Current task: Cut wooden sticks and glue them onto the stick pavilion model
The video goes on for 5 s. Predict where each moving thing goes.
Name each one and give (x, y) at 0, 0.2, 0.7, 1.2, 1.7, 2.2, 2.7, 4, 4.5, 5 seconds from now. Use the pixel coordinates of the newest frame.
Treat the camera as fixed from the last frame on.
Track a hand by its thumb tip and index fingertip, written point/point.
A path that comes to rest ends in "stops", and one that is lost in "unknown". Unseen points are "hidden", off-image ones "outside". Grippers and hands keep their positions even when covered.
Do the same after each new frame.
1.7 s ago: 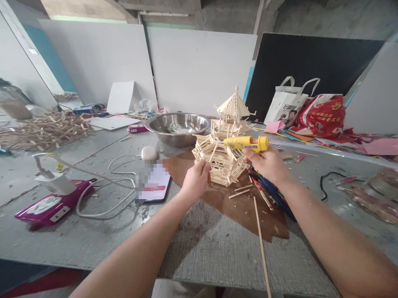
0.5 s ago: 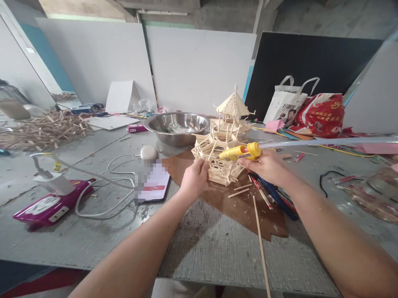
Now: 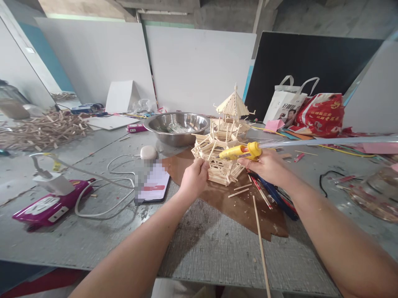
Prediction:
yellow hot glue gun: (242, 151) (242, 151) (250, 143) (255, 138) (252, 139) (247, 142) (246, 142) (248, 144) (241, 150) (241, 150)
right hand: (240, 160)/(243, 162) (240, 160)/(242, 161) (247, 153)/(248, 155) (252, 147)/(253, 154) (249, 149)/(251, 156) (244, 150)/(243, 153) (243, 149)/(244, 156) (246, 153)/(248, 158) (241, 159)/(244, 161) (241, 159)/(244, 160)

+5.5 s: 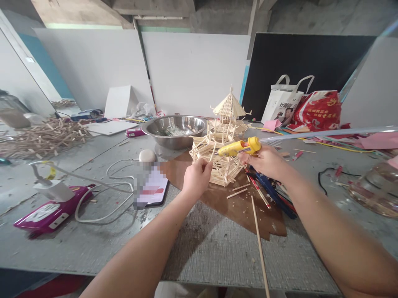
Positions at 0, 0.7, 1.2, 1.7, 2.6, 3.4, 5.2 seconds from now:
yellow hot glue gun: (241, 147) (249, 138) (240, 142) (240, 143) (253, 133) (253, 133) (262, 127)
left hand: (211, 163)/(209, 172) (211, 163)/(208, 172) (211, 164)/(209, 172) (211, 163)/(209, 172) (217, 181)/(214, 190) (231, 182)/(228, 174) (176, 157)/(182, 169)
right hand: (240, 157)/(244, 161) (248, 146)/(247, 153) (237, 151)/(239, 156) (237, 151)/(239, 157) (250, 142)/(246, 148) (251, 142)/(248, 150) (260, 135)/(254, 141)

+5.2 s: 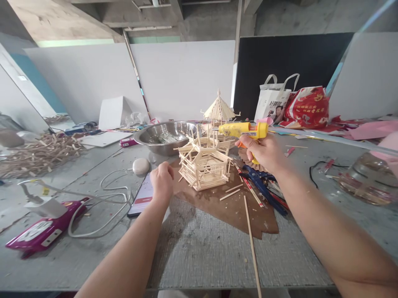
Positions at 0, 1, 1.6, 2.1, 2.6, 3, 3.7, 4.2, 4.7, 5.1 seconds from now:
yellow hot glue gun: (244, 130) (241, 132) (240, 134) (234, 143) (232, 144) (230, 146) (230, 146) (229, 147) (230, 146) (233, 145)
short wooden stick: (229, 195) hidden (219, 194) (218, 180) (210, 171) (207, 168) stops
left hand: (167, 166)/(173, 176) (229, 199)/(227, 196) (211, 206)/(219, 200) (216, 186)/(217, 193) (210, 178)/(211, 175) (213, 177)/(210, 181) (213, 177)/(212, 181) (213, 177)/(210, 182) stops
right hand: (242, 138)/(239, 143) (239, 142)/(238, 149) (239, 142)/(237, 148) (232, 152)/(237, 157) (230, 153)/(233, 156) (227, 155)/(229, 154) (226, 156)/(229, 153) (226, 157)/(228, 153) (227, 156)/(230, 154) (230, 153)/(233, 153)

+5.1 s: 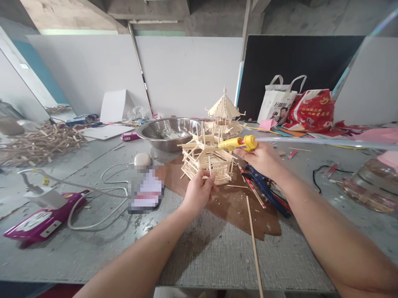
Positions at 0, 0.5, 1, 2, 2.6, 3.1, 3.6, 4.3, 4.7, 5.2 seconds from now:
yellow hot glue gun: (239, 143) (240, 149) (239, 150) (239, 150) (244, 143) (248, 139) (248, 139) (247, 139) (239, 142) (237, 142)
short wooden stick: (210, 166) (210, 166) (211, 166) (211, 166) (212, 161) (213, 158) stops
left hand: (216, 175)/(211, 179) (217, 177)/(213, 178) (217, 177)/(216, 180) (218, 176)/(216, 183) (220, 172)/(216, 182) (221, 167)/(219, 177) (222, 165)/(219, 174) stops
right hand: (236, 152)/(238, 152) (238, 157)/(245, 163) (238, 158)/(244, 163) (238, 158)/(242, 162) (244, 152)/(245, 155) (246, 147)/(253, 155) (246, 147)/(252, 156) (245, 148)/(250, 157) (235, 150)/(238, 154) (233, 151)/(233, 150)

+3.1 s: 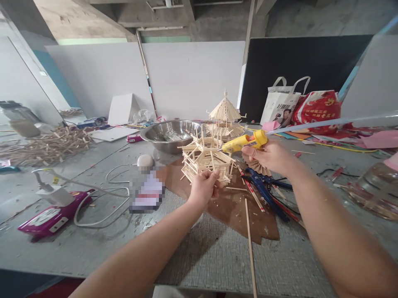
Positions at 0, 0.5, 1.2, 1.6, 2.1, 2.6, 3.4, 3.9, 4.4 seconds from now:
yellow hot glue gun: (246, 142) (245, 142) (244, 142) (236, 144) stops
right hand: (243, 149)/(250, 157) (243, 150)/(250, 159) (242, 151)/(248, 160) (232, 153)/(236, 156) (231, 154)/(231, 153) stops

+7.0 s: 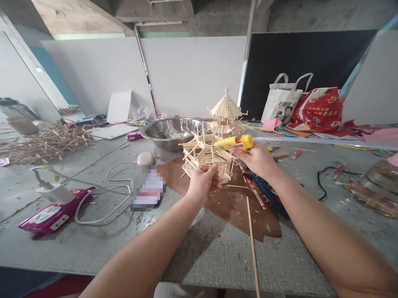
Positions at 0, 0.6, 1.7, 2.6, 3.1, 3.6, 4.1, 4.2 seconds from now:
left hand: (219, 163)/(216, 173) (219, 163)/(216, 172) (222, 173)/(217, 173) stops

